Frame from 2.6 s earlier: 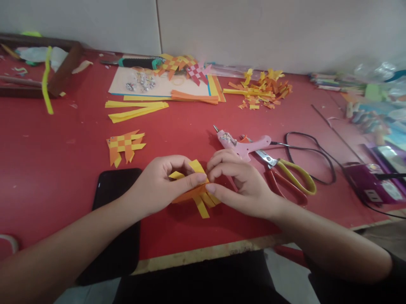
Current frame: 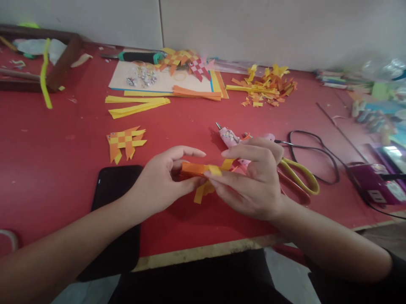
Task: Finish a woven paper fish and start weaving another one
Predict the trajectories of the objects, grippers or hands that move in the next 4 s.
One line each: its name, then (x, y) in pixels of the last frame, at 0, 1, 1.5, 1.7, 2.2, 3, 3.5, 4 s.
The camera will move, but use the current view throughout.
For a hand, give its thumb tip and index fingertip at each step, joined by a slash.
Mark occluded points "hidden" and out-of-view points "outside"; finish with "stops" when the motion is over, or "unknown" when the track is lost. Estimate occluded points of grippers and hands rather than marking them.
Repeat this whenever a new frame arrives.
yellow and orange paper strip weave: (208, 172) (205, 177) (205, 180) (205, 181) (204, 181) (209, 163) (210, 171) (209, 175)
left hand: (206, 178)/(202, 157) (204, 184)/(207, 158) (201, 188)/(209, 164) (202, 188)/(207, 164) (203, 189)/(210, 166) (203, 159)/(199, 145) (212, 178)/(202, 146) (210, 179)/(203, 151)
right hand: (213, 176)/(209, 174) (214, 179)/(212, 184) (215, 182)/(215, 186) (215, 182)/(215, 189) (212, 181)/(212, 188) (243, 158)/(238, 135) (214, 175)/(222, 182) (216, 172)/(225, 183)

